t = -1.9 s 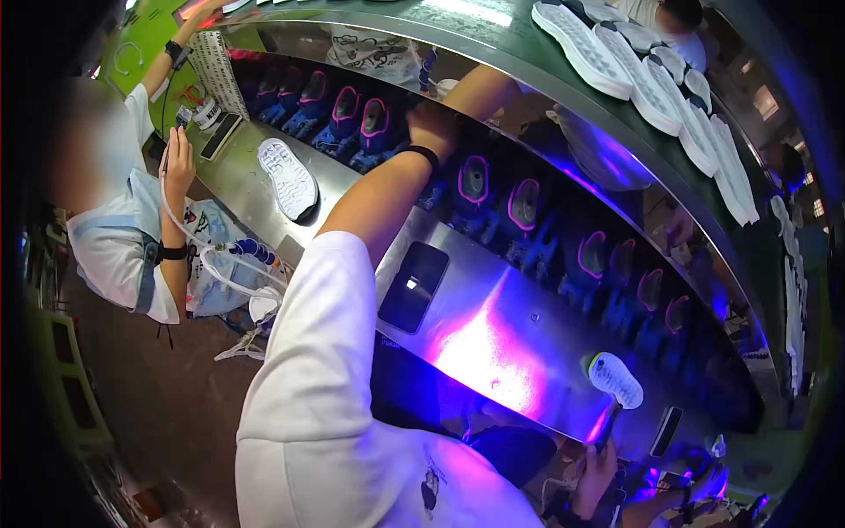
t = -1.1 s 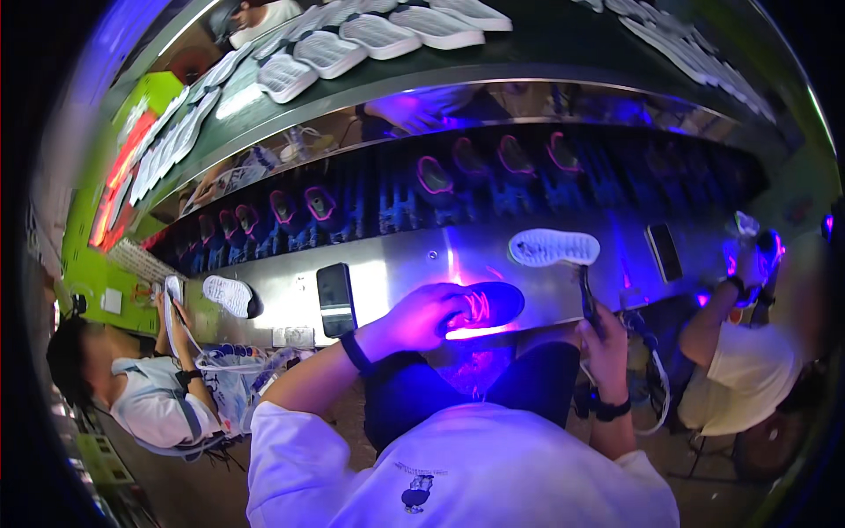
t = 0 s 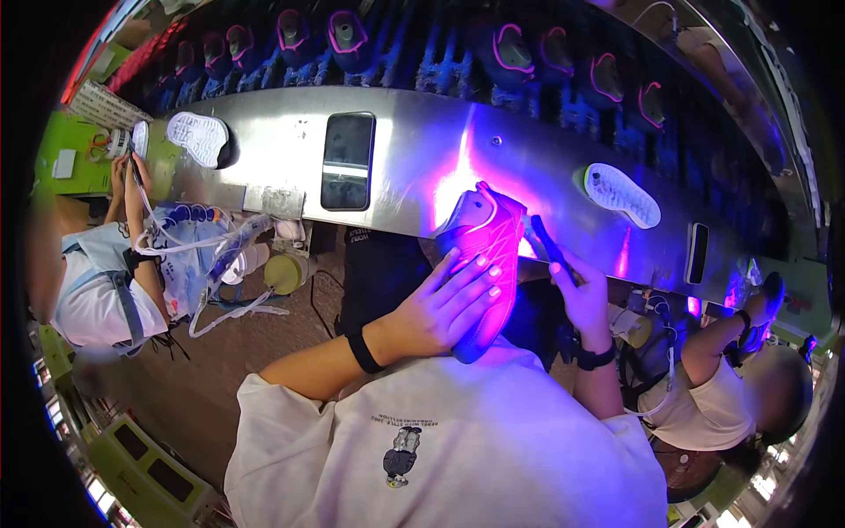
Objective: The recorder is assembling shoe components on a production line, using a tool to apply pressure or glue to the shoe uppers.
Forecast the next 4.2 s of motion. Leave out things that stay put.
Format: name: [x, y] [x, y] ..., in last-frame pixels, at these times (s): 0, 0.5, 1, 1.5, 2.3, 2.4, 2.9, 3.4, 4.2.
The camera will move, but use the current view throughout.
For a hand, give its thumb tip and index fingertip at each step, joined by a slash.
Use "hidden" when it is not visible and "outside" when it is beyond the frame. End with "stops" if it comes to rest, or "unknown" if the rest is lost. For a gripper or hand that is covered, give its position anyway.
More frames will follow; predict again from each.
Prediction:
black glue brush: [548, 244] [543, 290] [565, 307] [583, 330] [647, 261] [644, 258] [640, 250] [633, 287] [617, 326]
dark shoe upper with pink trim: [486, 264] [493, 264] [501, 265] [536, 264] [574, 212] [574, 205] [563, 252] [568, 289] [542, 260]
right hand: [551, 266]/[552, 249] [543, 316]/[543, 293] [565, 327]/[560, 301] [577, 354]/[573, 327] [643, 289]/[656, 261] [632, 276]/[646, 252] [640, 277]/[642, 247] [630, 316]/[634, 289] [621, 345]/[619, 323]

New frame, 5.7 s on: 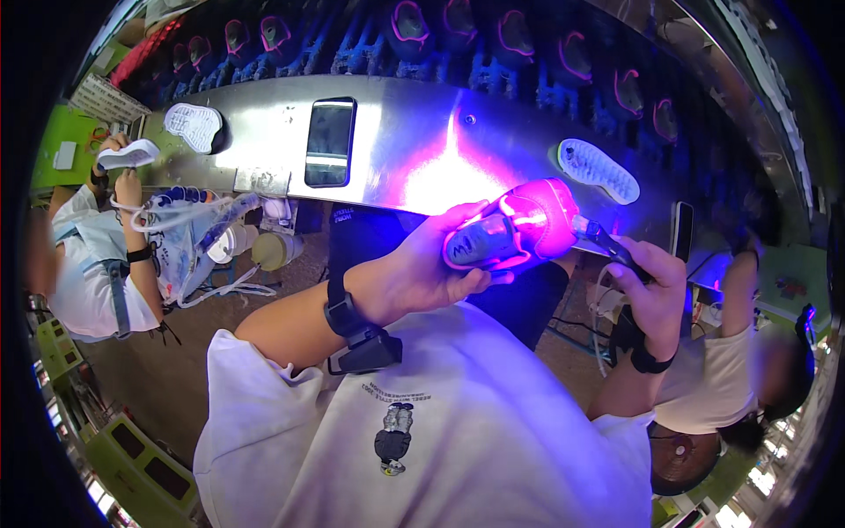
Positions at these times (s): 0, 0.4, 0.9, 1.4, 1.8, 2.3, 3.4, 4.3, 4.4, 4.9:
black glue brush: [605, 243] [596, 251] [572, 240] [621, 241] [606, 219] [613, 234] [642, 258] [546, 233] [545, 235] [552, 257]
dark shoe upper with pink trim: [515, 227] [522, 229] [534, 206] [315, 22] stops
dark shoe upper with pink trim: [458, 18] [458, 18] [458, 18] [458, 18] [458, 18] [458, 18] [532, 219] [499, 241] [499, 241] [514, 246]
left hand: [470, 198]/[514, 236] [474, 213]/[530, 250] [520, 220]/[540, 163] outside outside [409, 14]/outside [526, 246]/[556, 220] [485, 293]/[505, 266] [485, 293]/[506, 266] [500, 288]/[523, 257]
right hand: [611, 271]/[612, 238] [585, 270]/[594, 242] [565, 259]/[574, 235] [612, 274]/[622, 250] [599, 251]/[606, 228] [603, 265]/[612, 243] [629, 279]/[636, 262] [550, 254]/[551, 237] [551, 256]/[552, 240] [558, 281]/[556, 264]

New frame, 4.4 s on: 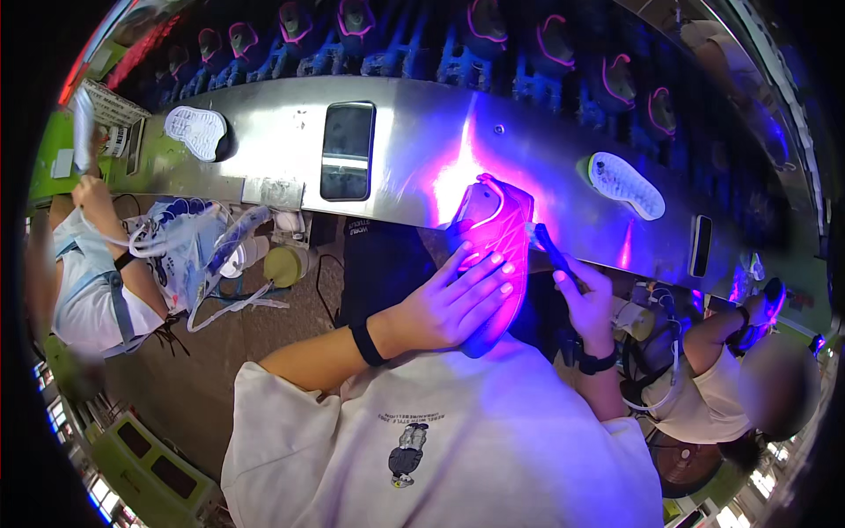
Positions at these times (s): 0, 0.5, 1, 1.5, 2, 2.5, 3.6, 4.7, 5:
black glue brush: [549, 249] [556, 274] [578, 309] [614, 312] [651, 253] [648, 232] [624, 265] [645, 294] [662, 281]
dark shoe upper with pink trim: [492, 260] [509, 268] [555, 276] [597, 256] [592, 189] [596, 236] [613, 289] [606, 244] [602, 260]
left hand: [479, 316]/[502, 287] [496, 312]/[522, 277] [534, 308]/[569, 253] [594, 282]/[604, 214] [588, 234]/[598, 144] [544, 297]/[571, 195] [598, 300]/[593, 252] [593, 218]/[579, 209] [574, 219]/[579, 226]
right hand: [555, 273]/[557, 254] [563, 301]/[561, 281] [578, 331]/[575, 308] [605, 334]/[610, 314] [639, 271]/[650, 249] [650, 259]/[647, 235] [626, 294]/[626, 275] [646, 316]/[650, 296] [660, 307]/[667, 282]

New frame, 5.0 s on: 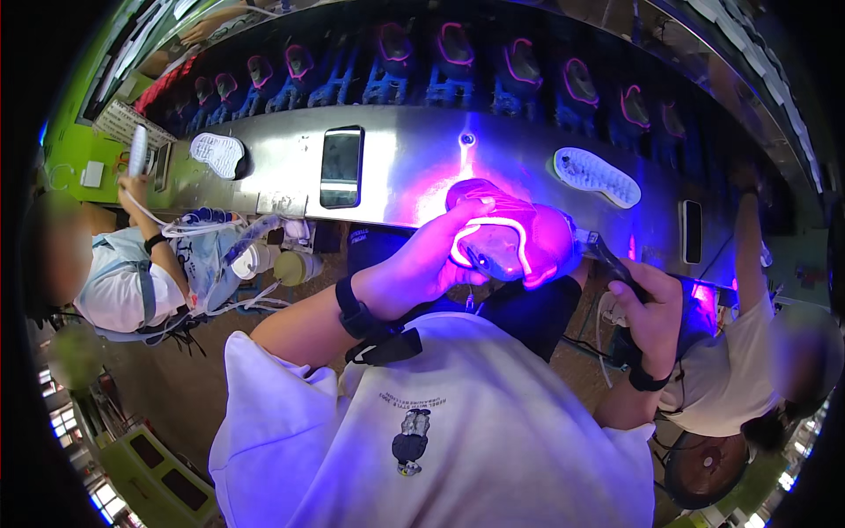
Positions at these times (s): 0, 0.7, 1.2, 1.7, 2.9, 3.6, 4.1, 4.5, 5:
black glue brush: [610, 260] [594, 227] [605, 273] [574, 248] [617, 241] [642, 260] [540, 210] [539, 245] [547, 243]
dark shoe upper with pink trim: [511, 238] [492, 224] [536, 257] [443, 108] [318, 53] stops
dark shoe upper with pink trim: [454, 46] [454, 46] [454, 46] [454, 46] [445, 52] [510, 209] [481, 237] stops
left hand: [485, 203]/[506, 211] [454, 209]/[495, 243] [501, 214]/[542, 237] [445, 113]/[438, 67] [457, 56]/[439, 32] [521, 228]/[552, 195] [489, 292]/[490, 250] [476, 291]/[493, 265] [479, 293]/[499, 267]
right hand: [610, 287]/[617, 260] [596, 253]/[597, 219] [589, 277]/[596, 253] [576, 275]/[582, 251] [610, 268]/[619, 251] [631, 283]/[640, 265] [550, 231]/[551, 216] [543, 264]/[545, 249] [552, 261]/[554, 246]

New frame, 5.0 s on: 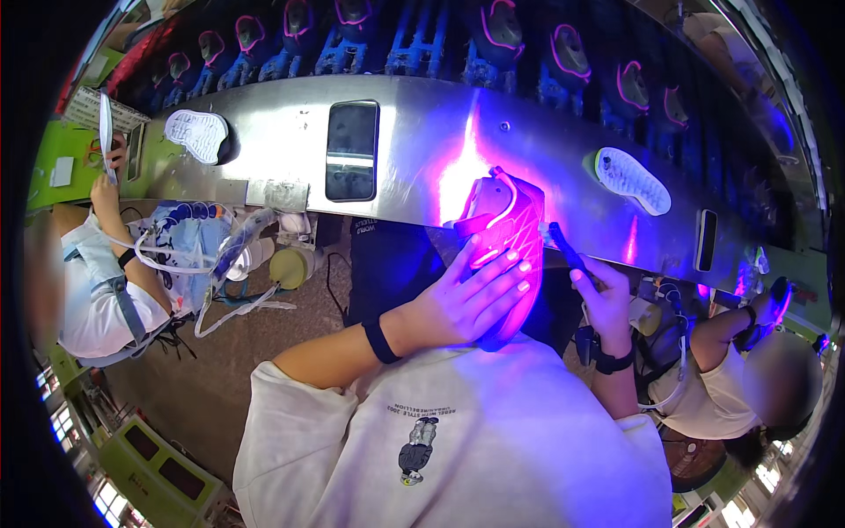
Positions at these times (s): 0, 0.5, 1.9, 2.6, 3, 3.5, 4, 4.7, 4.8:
black glue brush: [566, 251] [577, 290] [639, 227] [649, 253] [631, 273] [627, 300] [652, 308] [660, 246] [655, 242]
dark shoe upper with pink trim: [506, 253] [529, 258] [596, 186] [631, 277] [607, 278] [593, 238] [610, 251] [587, 234] [583, 233]
left hand: [494, 311]/[521, 285] [528, 303]/[556, 255] [545, 226]/[587, 144] [606, 320]/[619, 227] [598, 297]/[594, 244] [594, 252]/[575, 204] [593, 229]/[582, 208] [538, 211]/[576, 253] [534, 214]/[578, 264]
right hand: [572, 272]/[573, 254] [580, 313]/[576, 293] [637, 249]/[634, 233] [651, 280]/[650, 261] [629, 295]/[631, 275] [629, 317]/[623, 299] [646, 324]/[651, 304] [660, 273]/[664, 244] [652, 270]/[658, 241]

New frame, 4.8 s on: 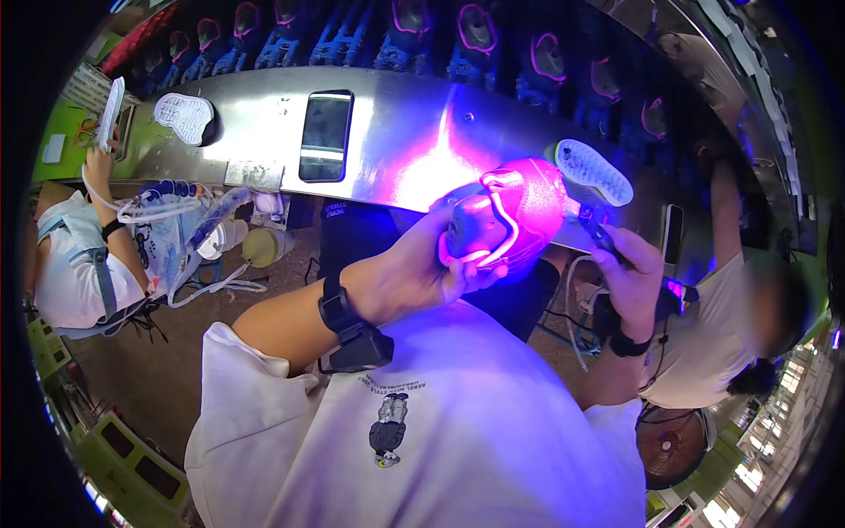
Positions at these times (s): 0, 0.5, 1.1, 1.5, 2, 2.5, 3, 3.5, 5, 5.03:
black glue brush: [593, 228] [599, 230] [605, 231] [601, 214] [609, 223] [627, 238] [547, 207] [528, 236] [589, 281] [591, 280]
dark shoe upper with pink trim: [506, 215] [546, 257] [341, 18] [322, 3] stops
dark shoe upper with pink trim: [475, 29] [475, 29] [475, 29] [475, 29] [474, 54] [490, 171] [478, 217] [473, 227] [540, 212] [542, 211]
left hand: [461, 197]/[506, 247] [501, 199]/[534, 224] outside outside [487, 62]/[478, 32] [518, 197]/[541, 168] [491, 269]/[496, 212] [461, 278]/[484, 251] [571, 243]/[578, 190] [573, 243]/[581, 189]
right hand: [590, 257]/[596, 227] [569, 261]/[578, 236] [595, 268]/[603, 242] [595, 254]/[604, 230] [596, 253]/[605, 233] [615, 260]/[622, 242] [555, 228]/[559, 213] [532, 254]/[534, 236] [578, 301]/[582, 285] [583, 299]/[590, 284]

